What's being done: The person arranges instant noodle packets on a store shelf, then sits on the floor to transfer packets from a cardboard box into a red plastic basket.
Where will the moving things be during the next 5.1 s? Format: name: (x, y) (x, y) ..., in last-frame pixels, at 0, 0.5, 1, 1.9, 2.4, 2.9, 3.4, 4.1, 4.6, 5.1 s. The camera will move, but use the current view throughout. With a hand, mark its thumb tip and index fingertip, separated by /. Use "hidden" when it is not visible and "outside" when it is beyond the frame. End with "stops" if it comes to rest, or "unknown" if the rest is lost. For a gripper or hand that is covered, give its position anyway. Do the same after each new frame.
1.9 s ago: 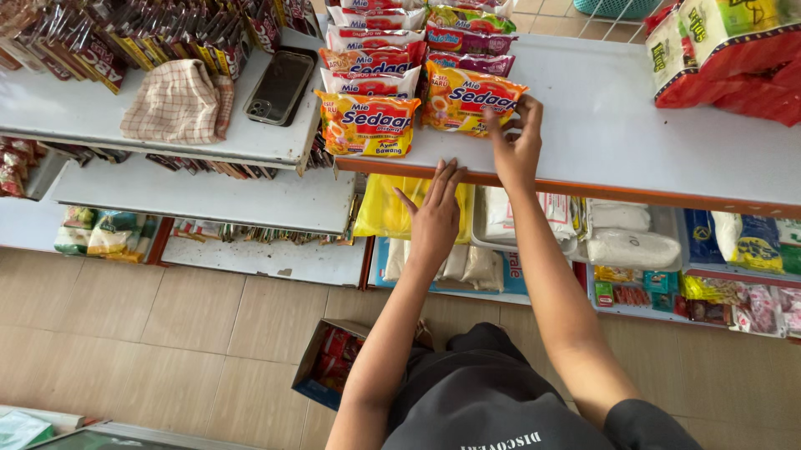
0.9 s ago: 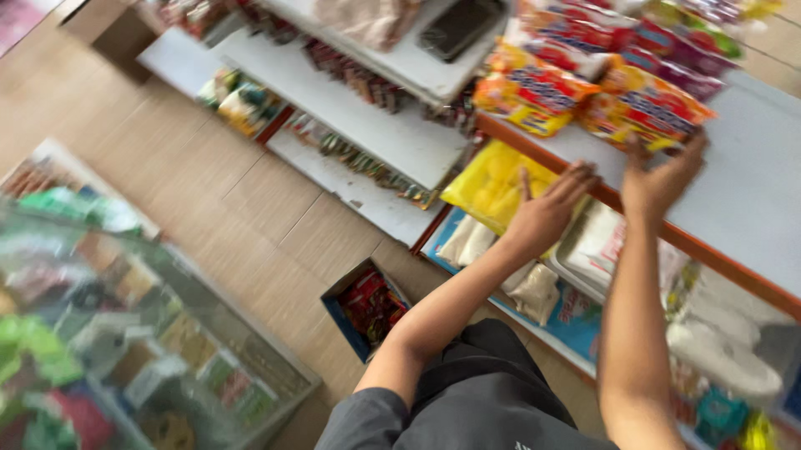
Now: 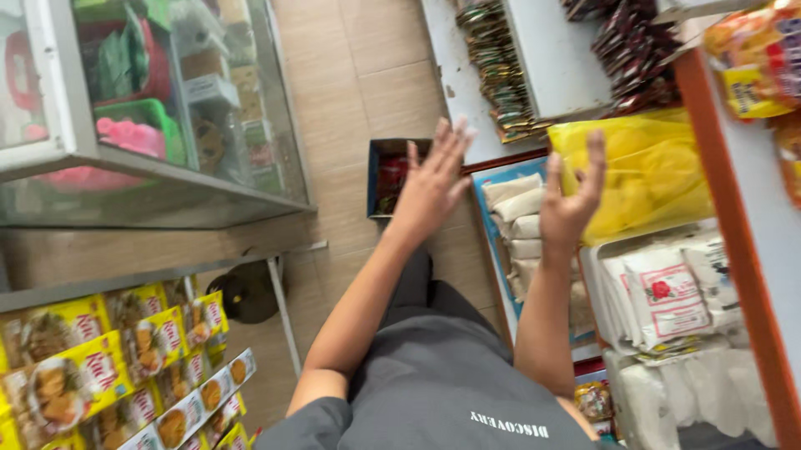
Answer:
red plastic basket: hidden hidden outside outside outside outside (331, 60) (339, 89) (363, 163) (380, 182)
left hand: (470, 183)/(472, 128) outside outside outside outside (323, 78)/(342, 60) (328, 150)/(351, 132) (335, 175)/(354, 154) (362, 230)/(379, 209) (387, 220)/(393, 213)
right hand: (557, 158)/(596, 133) outside outside outside outside (385, 64)/(375, 33) (399, 141)/(392, 114) (393, 162)/(379, 143) (412, 210)/(413, 181) (433, 202)/(434, 190)

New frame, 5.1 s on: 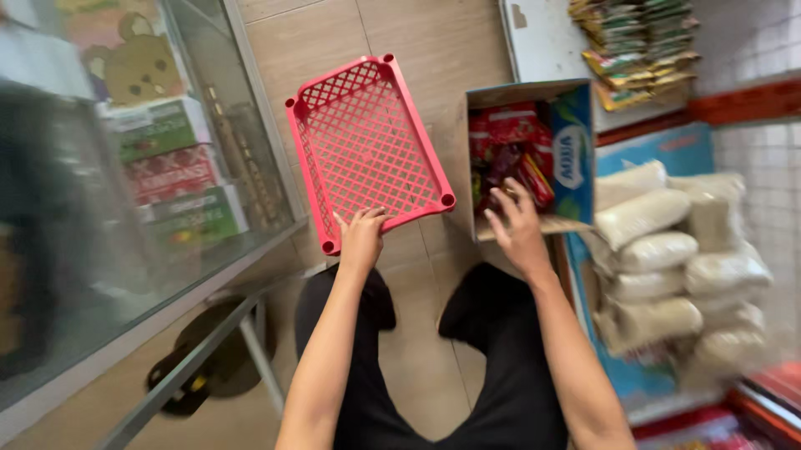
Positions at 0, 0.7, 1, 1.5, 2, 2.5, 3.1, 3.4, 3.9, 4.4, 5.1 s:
red plastic basket: (369, 153) (376, 164) (393, 197) stops
Aqua cardboard box: (523, 159) (523, 159) (523, 159) (523, 159) (519, 196) (523, 194) (525, 194) (524, 200) (528, 225) (529, 235) (529, 237)
bunch of red noodle packets: (511, 126) (511, 126) (511, 126) (511, 126) (511, 126) (511, 126) (511, 126) (511, 126) (511, 126) (511, 126) (509, 168)
left hand: (376, 228)/(388, 216) (380, 229)/(382, 206) (415, 202)/(412, 178) (459, 185)/(463, 158) (459, 196)/(473, 163) (462, 192)/(476, 160) (467, 196)/(485, 165) (466, 210)/(489, 181) (469, 237)/(487, 208) (468, 246)/(487, 220) (470, 243)/(488, 219)
right hand: (488, 214)/(496, 188) (475, 234)/(481, 214) (509, 224)/(514, 215) (510, 228)/(520, 212) (502, 230)/(510, 213) (521, 220)/(525, 208) (506, 223)/(521, 205) (493, 242)/(501, 212) (490, 271)/(505, 241) (534, 233)/(540, 197) (526, 209)/(520, 172)

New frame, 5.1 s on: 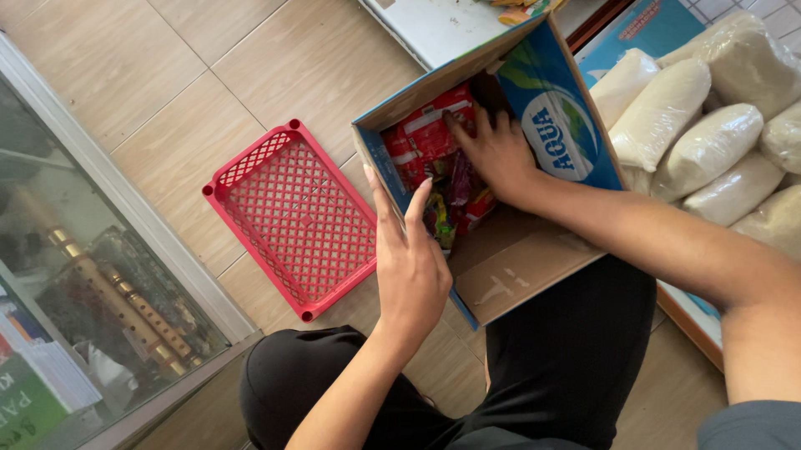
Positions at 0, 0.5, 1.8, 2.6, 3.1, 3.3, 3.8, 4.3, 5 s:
Aqua cardboard box: (488, 169) (492, 168) (482, 165) (482, 161) (446, 163) (449, 178) stops
bunch of red noodle packets: (443, 122) (444, 127) (432, 147) (432, 150) (473, 128) (431, 213) (296, 262) (314, 299) (314, 299)
purple and yellow noodle packet bunch: (466, 185) (466, 185) (466, 185) (466, 185) (466, 185) (466, 185) (466, 185) (466, 185) (475, 206)
left hand: (419, 231)/(420, 181) (427, 239)/(442, 185) (413, 236)/(433, 187) (413, 224)/(430, 177) (401, 209)/(377, 156) (340, 207)/(287, 164) (151, 251)/(143, 224) (211, 219)/(209, 196) (437, 235)/(383, 155)
right hand: (487, 157)/(452, 114) (480, 178)/(437, 135) (457, 212)/(423, 150) (455, 173)/(428, 171) (483, 162)/(459, 114) (475, 199)/(484, 143) (322, 285)/(290, 268) (350, 282)/(321, 238) (477, 201)/(444, 175)

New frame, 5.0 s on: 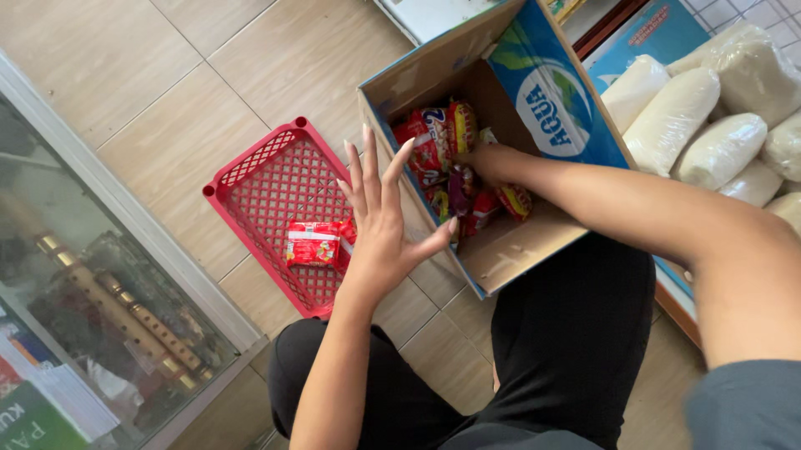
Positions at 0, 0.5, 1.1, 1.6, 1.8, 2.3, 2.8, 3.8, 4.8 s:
Aqua cardboard box: (491, 144) (491, 144) (491, 144) (491, 144) (491, 144) (491, 144) (497, 200) (478, 207) (455, 220)
purple and yellow noodle packet bunch: (486, 194) (493, 187) (316, 259) (331, 221) (259, 243) stops
green and orange noodle packet bunch: (439, 204) (439, 204) (439, 204) (439, 204) (439, 204) (439, 204) (448, 253) (438, 241) (270, 251)
left hand: (457, 227)/(408, 143) (456, 227)/(424, 154) (200, 215)/(179, 177) (275, 211)/(250, 184) (288, 204)/(236, 173) (416, 247)/(389, 193) (419, 260)/(394, 204) (413, 261)/(394, 208) (105, 307)/(54, 294)
right hand: (486, 189)/(454, 160) (496, 181)/(468, 139) (349, 286)/(307, 280) (334, 265)/(304, 245) (441, 288)/(404, 280) (521, 227)/(517, 184) (475, 255)/(421, 218) (459, 239)/(426, 223) (297, 288)/(263, 273)

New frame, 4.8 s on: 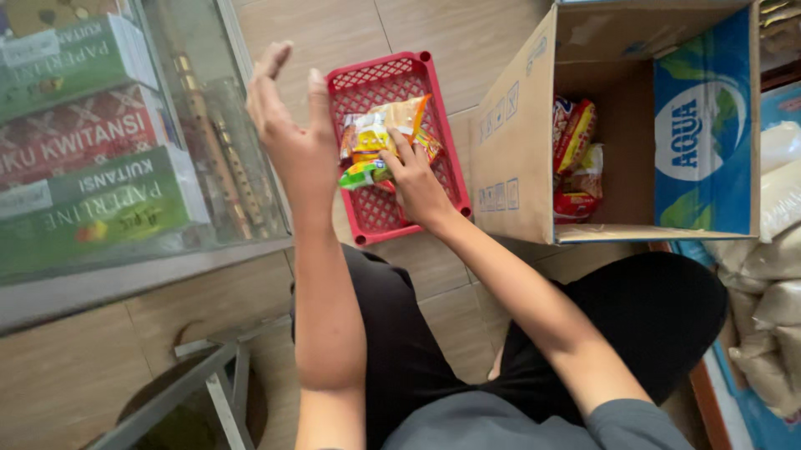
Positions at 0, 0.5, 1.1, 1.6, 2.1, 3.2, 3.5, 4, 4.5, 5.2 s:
Aqua cardboard box: (619, 125) (619, 125) (612, 148) (612, 155) (607, 156) (607, 162) (609, 159) (617, 140) (572, 130) (572, 130)
green and orange noodle packet bunch: (382, 144) (380, 168) stops
pale yellow and red noodle packet bunch: (564, 111) (564, 111) (564, 111) (527, 131) (519, 150) (550, 156) (568, 150) (595, 147) (427, 104) (367, 88)
left hand: (315, 78)/(283, 50) (392, 85)/(379, 64) (527, 160)/(514, 98) (516, 177)/(525, 116) (518, 162)/(518, 108) (524, 159)/(517, 105) (525, 155)/(516, 101) (539, 117)/(513, 68) (264, 50)/(240, 22) (273, 73)/(258, 58)
right hand: (400, 178)/(382, 150) (423, 214)/(419, 178) (584, 218)/(580, 199) (526, 146)/(540, 122) (504, 174)/(533, 135) (558, 183)/(581, 149) (576, 179)/(596, 145) (631, 178)/(627, 161) (512, 183)/(494, 163) (367, 114)/(366, 94)

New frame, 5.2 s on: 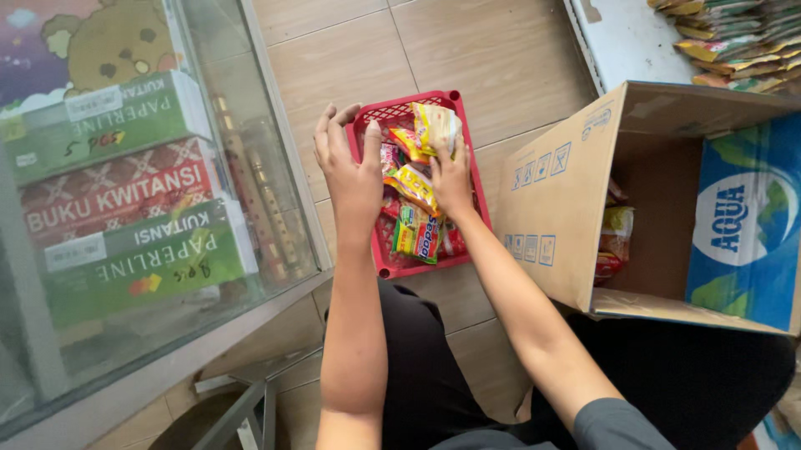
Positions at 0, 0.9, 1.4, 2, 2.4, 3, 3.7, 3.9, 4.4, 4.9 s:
Aqua cardboard box: (657, 206) (640, 209) (630, 206) (618, 209) (615, 207) (616, 186) stops
pale yellow and red noodle packet bunch: (428, 132) (411, 129) stops
Sukses and red noodle packet bunch: outside outside (550, 226) (553, 221) (565, 219) (722, 180) (369, 170) (380, 173) (380, 170) (396, 163)
left hand: (372, 128)/(355, 112) (595, 221)/(599, 143) (556, 229)/(582, 176) (560, 226)/(578, 181) (557, 220)/(576, 176) (529, 147)/(518, 114) (282, 100)/(257, 73) (287, 107)/(267, 80) (326, 108)/(318, 84) (362, 119)/(359, 101)
right hand: (429, 159)/(430, 139) (628, 192)/(618, 179) (512, 218)/(512, 182) (515, 209)/(517, 182) (538, 196)/(534, 189) (745, 212)/(757, 196) (400, 176)/(410, 174) (409, 187)/(418, 192) (408, 195)/(425, 190) (402, 210)/(407, 199)

